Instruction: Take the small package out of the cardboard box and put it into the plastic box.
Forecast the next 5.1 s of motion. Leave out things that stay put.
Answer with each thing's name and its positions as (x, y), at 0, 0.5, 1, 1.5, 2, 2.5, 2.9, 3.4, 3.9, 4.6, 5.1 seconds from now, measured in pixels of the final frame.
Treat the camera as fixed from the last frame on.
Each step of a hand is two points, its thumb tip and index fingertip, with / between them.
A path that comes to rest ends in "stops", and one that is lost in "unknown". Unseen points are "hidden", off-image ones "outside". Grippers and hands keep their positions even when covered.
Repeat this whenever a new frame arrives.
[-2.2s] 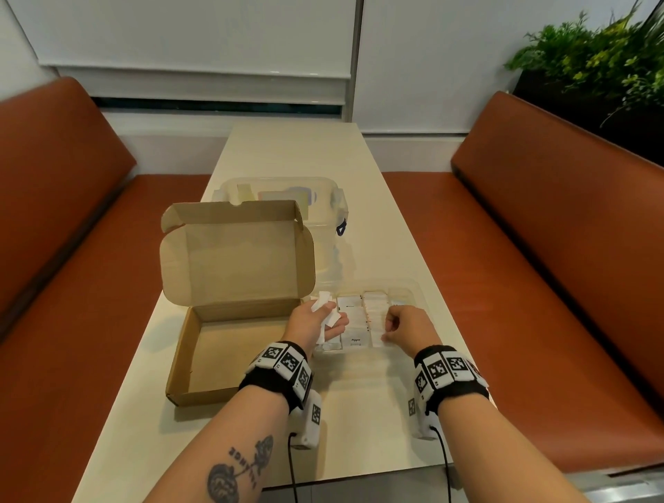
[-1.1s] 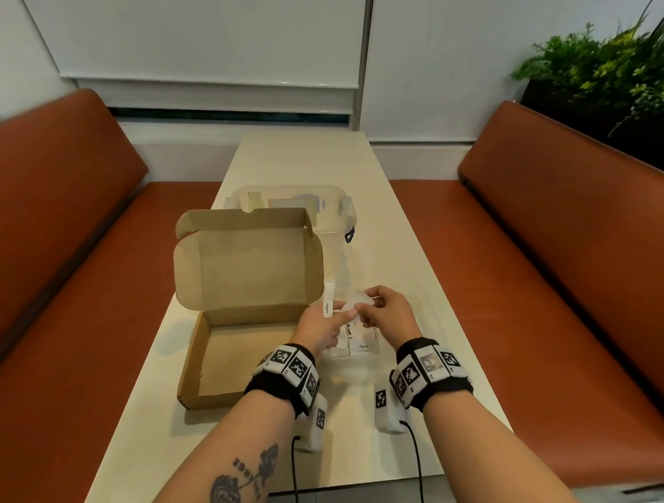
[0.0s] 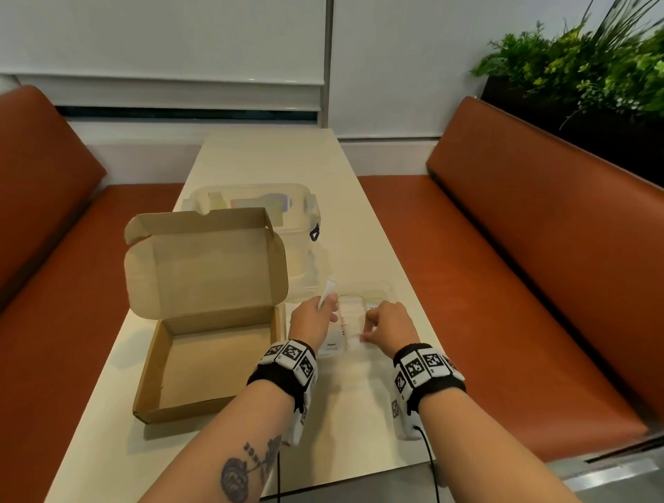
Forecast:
white stick packet: (327, 296) (313, 295) (310, 296) (310, 298) (309, 299) (312, 300) (307, 307) (299, 298) (290, 327) (291, 329) (292, 333)
left hand: (330, 290)/(334, 308) (316, 293)/(323, 313) (313, 294)/(320, 314) (313, 294)/(320, 316) (312, 296)/(319, 318) (301, 290)/(323, 315) (305, 299)/(315, 308) (297, 307)/(293, 302) (279, 308)/(285, 309) (282, 318)/(285, 316) (277, 320)/(284, 316)
right hand: (357, 337)/(366, 334) (356, 337)/(363, 337) (367, 336)/(367, 333) (370, 337)/(366, 338) (371, 336)/(370, 333) (353, 322)/(354, 322) (312, 294)/(319, 301) (298, 288)/(307, 290) (307, 319)/(301, 318) (299, 324)/(298, 315) (286, 333)/(290, 310)

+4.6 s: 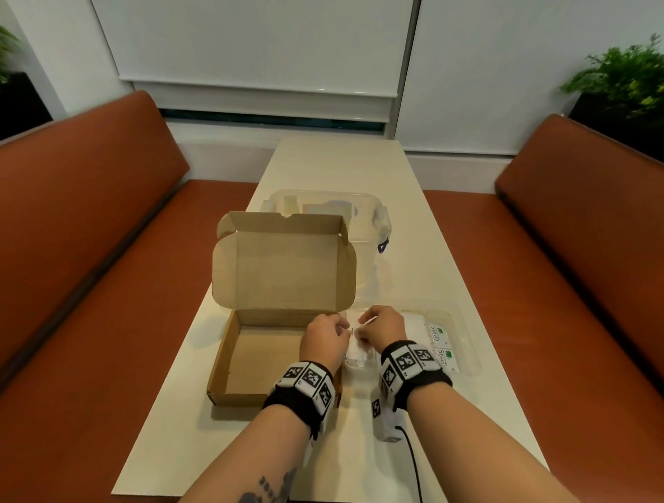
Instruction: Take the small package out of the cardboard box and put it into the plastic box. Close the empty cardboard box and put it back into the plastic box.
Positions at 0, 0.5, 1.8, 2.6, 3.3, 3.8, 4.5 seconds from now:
brown cardboard box: (282, 310) (282, 310) (281, 317) (272, 313) (272, 339) (276, 333) (274, 339)
left hand: (346, 326)/(348, 324) (341, 327)/(347, 324) (227, 266)/(204, 260) (199, 254)/(211, 265) (218, 289)/(218, 296) (218, 321)/(219, 318) (227, 316)/(228, 333)
right hand: (361, 335)/(361, 325) (348, 342)/(352, 319) (348, 263)/(336, 268) (334, 285)/(333, 263) (331, 282)/(324, 290) (318, 313)/(323, 297) (304, 328)/(314, 306)

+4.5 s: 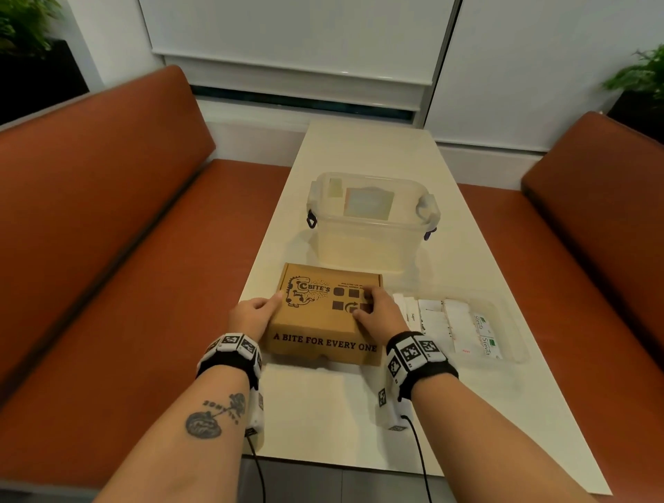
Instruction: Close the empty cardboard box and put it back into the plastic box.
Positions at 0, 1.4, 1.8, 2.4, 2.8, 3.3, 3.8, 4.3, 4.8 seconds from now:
brown cardboard box: (326, 316) (323, 265) (355, 198) (383, 155) (377, 183) (376, 194) (375, 210) stops
left hand: (281, 291)/(279, 308) (270, 250)/(276, 266) (303, 182)/(302, 192) (332, 144)/(331, 148) (333, 180)/(327, 166) (347, 186)/(333, 175) (355, 205)/(337, 201) (358, 220)/(362, 205) (356, 222)/(362, 206)
right hand: (354, 307)/(362, 288) (389, 244)/(372, 260) (423, 194)/(414, 198) (441, 150)/(438, 142) (426, 177)/(429, 168) (414, 192)/(427, 176) (405, 210)/(407, 201) (389, 221)/(401, 206) (387, 222)/(398, 207)

